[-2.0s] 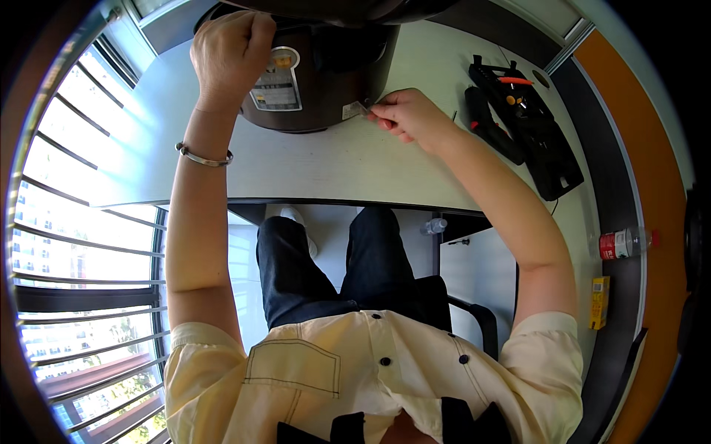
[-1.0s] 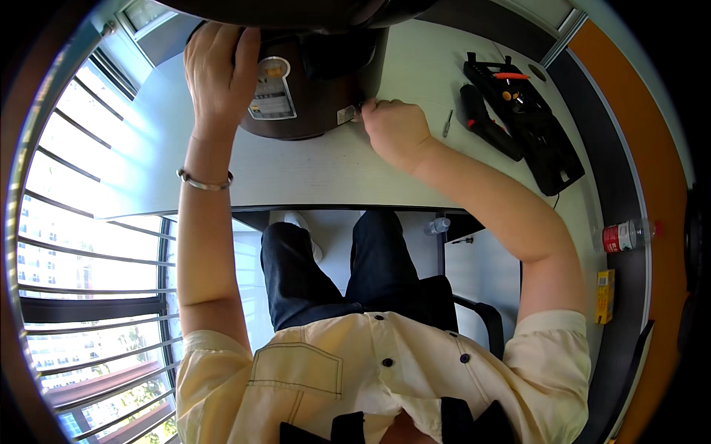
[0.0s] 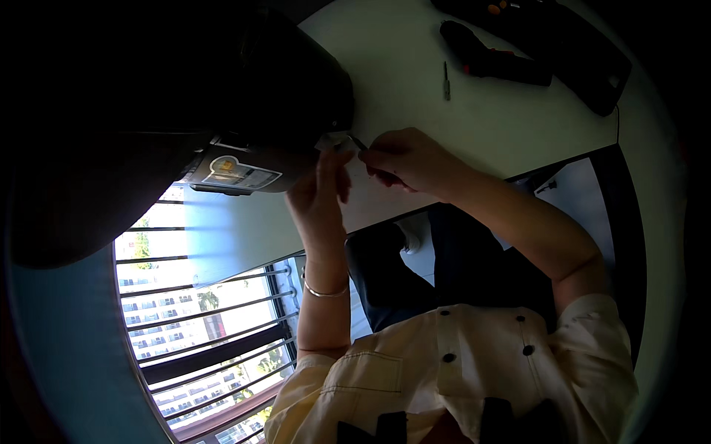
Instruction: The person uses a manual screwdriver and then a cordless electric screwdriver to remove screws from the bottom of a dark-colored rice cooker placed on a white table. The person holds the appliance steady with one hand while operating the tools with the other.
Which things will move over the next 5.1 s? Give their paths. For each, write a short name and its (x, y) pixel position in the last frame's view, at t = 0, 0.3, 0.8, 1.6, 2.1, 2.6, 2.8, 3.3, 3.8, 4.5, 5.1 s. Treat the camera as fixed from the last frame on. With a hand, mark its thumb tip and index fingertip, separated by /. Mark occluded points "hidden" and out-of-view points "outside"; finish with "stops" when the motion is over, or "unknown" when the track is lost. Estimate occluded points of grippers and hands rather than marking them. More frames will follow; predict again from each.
short metal screwdriver bit: (360, 144) (356, 134) (353, 135) (345, 136) (345, 133) (345, 133) (343, 133) (342, 134) (347, 132) (469, 102) hidden
left hand: (331, 156)/(351, 158) (174, 169)/(176, 161) (176, 153)/(189, 148) (176, 149)/(199, 149) (182, 142)/(196, 144) (179, 144)/(201, 152) (183, 138)/(199, 144) (185, 136)/(201, 143) (184, 138)/(201, 144) (191, 144)/(192, 143) (162, 426)/(120, 304)
right hand: (361, 155)/(374, 177) (362, 142)/(371, 147) (356, 140)/(370, 145) (351, 129)/(352, 148) (348, 131)/(352, 142) (356, 140)/(364, 134) (344, 130)/(349, 144) (347, 123)/(347, 141) (362, 135)/(368, 133) (481, 111)/(484, 109) (481, 96)/(487, 93)

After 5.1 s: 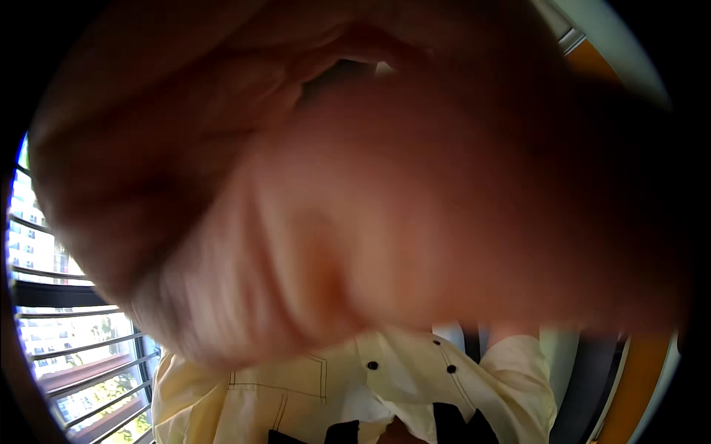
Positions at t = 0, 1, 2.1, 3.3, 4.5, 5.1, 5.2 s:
thin-shafted metal screwdriver bit: (430, 125) (417, 132) (361, 113) (359, 107) (366, 109) (370, 97) (368, 99)
left hand: (388, 225)/outside (285, 122)/(289, 109) (225, 3)/(231, 11) (236, 8)/(232, 20) (290, 93)/(293, 88) (362, 98)/(361, 103) (360, 100)/(356, 105)
right hand: (450, 143)/(455, 144) (420, 144)/(425, 141) (360, 115)/(360, 119) (359, 126)/(365, 123) (363, 112)/(369, 98) (370, 104)/(374, 87) (371, 102)/(375, 92)

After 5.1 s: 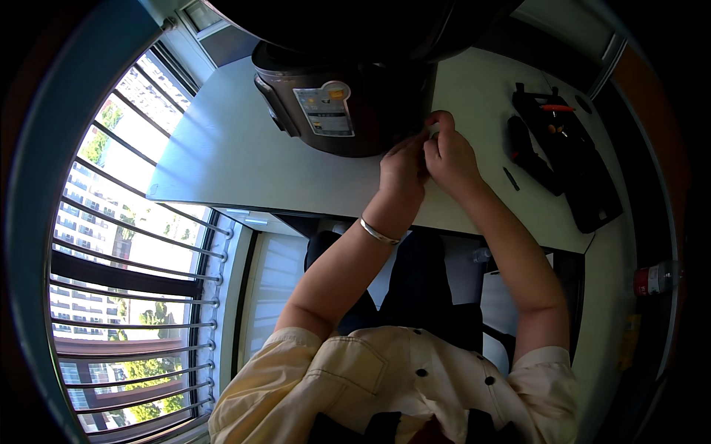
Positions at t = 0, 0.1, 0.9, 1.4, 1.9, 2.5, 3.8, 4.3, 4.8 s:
thin-shafted metal screwdriver bit: (430, 132) (428, 134) (426, 141) (424, 143) (429, 139) (418, 142) (411, 139) (410, 136) (406, 137)
left hand: (423, 133)/(423, 137) (421, 134)/(418, 139) (431, 142)/(434, 146) (308, 49)/(302, 59) (308, 48)/(302, 68) (306, 49)/(302, 65) (303, 46)/(298, 57) (298, 47)/(294, 58) (290, 50)/(291, 56)
right hand: (430, 139)/(433, 121) (431, 137)/(435, 126) (443, 164)/(444, 163) (429, 149)/(421, 155) (433, 147)/(434, 144) (424, 156)/(425, 151) (413, 135)/(410, 149) (410, 141)/(416, 147) (408, 132)/(405, 146)

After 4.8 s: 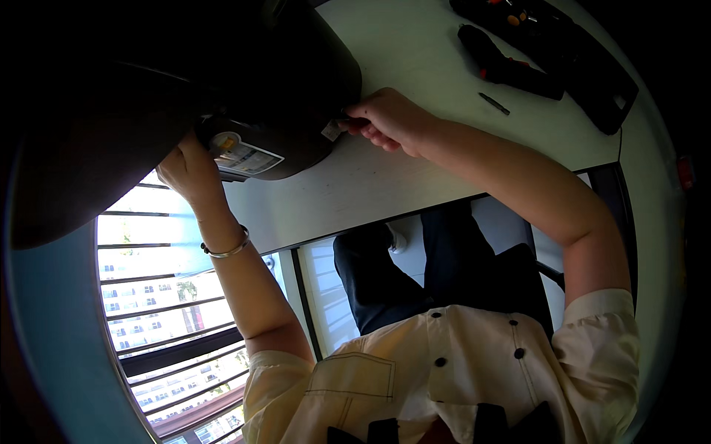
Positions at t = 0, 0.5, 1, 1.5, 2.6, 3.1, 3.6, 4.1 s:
left hand: (178, 121)/(189, 120) (176, 125)/(189, 123) (168, 134)/(182, 124) (154, 148)/(163, 131) (141, 156)/(147, 136) (145, 149)/(152, 127) (161, 140)/(173, 132) (188, 136)/(197, 137)
right hand: (349, 111)/(353, 128) (354, 124)/(365, 123) (362, 119)/(369, 119) (355, 122)/(364, 130) (326, 114)/(354, 122) (332, 117)/(358, 123) (342, 121)/(371, 126) (352, 118)/(374, 125)

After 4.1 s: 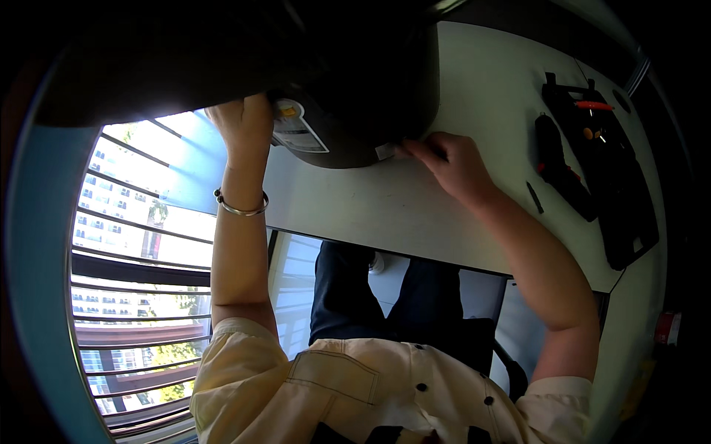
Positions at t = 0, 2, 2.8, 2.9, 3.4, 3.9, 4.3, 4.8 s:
thin-shafted metal screwdriver bit: hidden (437, 151) (425, 155) (431, 156) (409, 154) (418, 151) stops
left hand: (252, 79)/(258, 84) (279, 62)/(282, 67) (286, 51)/(282, 72) (285, 53)/(276, 67) (265, 62)/(266, 67) (285, 54)/(286, 69) (288, 52)/(285, 71) (286, 52)/(283, 80)
right hand: (408, 146)/(422, 160) (448, 169)/(457, 179) (430, 168)/(439, 178) (431, 171)/(437, 179) (424, 180)/(428, 177) (422, 153)/(427, 170) (426, 149)/(423, 165) (424, 150)/(422, 159)

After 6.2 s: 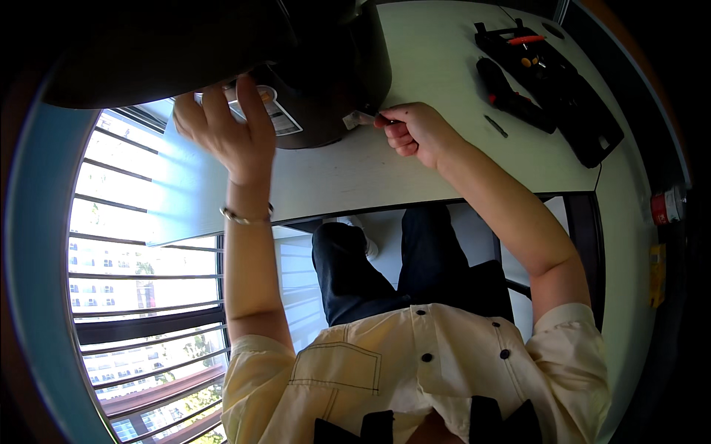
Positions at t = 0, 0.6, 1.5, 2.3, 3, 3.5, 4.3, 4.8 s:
thin-shafted metal screwdriver bit: (375, 118) (375, 117) (393, 120) (388, 116) (379, 115) (380, 118) (370, 118) (368, 120)
left hand: (248, 76)/(242, 75) (374, 128)/(381, 137) (377, 113)/(385, 119) (229, 62)/(231, 61) (245, 52)/(242, 72) (239, 57)/(239, 59) (227, 65)/(235, 66) (221, 69)/(227, 67)
right hand: (381, 112)/(380, 127) (388, 132)/(390, 128) (402, 122)/(392, 140) (396, 119)/(387, 132) (384, 121)/(380, 134) (383, 125)/(383, 120) (373, 117)/(375, 133) (387, 134)/(389, 131)

